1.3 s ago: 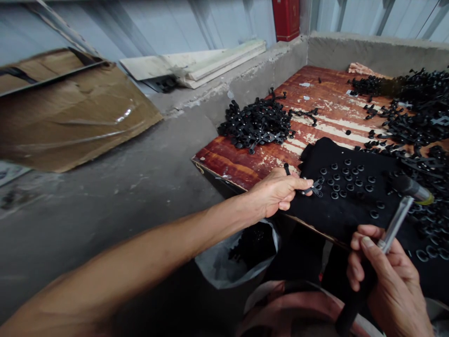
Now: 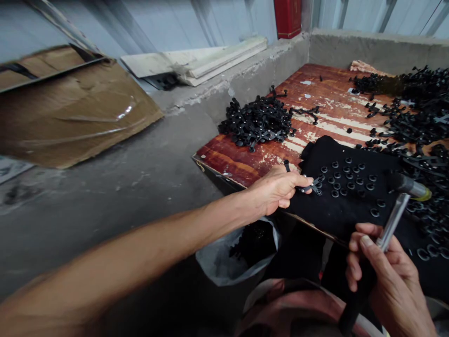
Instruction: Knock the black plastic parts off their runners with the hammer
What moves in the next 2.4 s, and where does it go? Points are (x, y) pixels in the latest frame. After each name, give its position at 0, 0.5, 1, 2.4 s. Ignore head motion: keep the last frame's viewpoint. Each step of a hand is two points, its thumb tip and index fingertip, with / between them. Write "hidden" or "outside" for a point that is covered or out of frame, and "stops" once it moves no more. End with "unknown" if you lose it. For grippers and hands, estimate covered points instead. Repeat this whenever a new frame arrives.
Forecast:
hammer with yellow and black tips: (383, 242) (383, 242) (381, 238) (356, 205)
right hand: (363, 232)/(358, 226) (363, 232)/(359, 226) (363, 241)/(355, 224) (374, 239)/(358, 200)

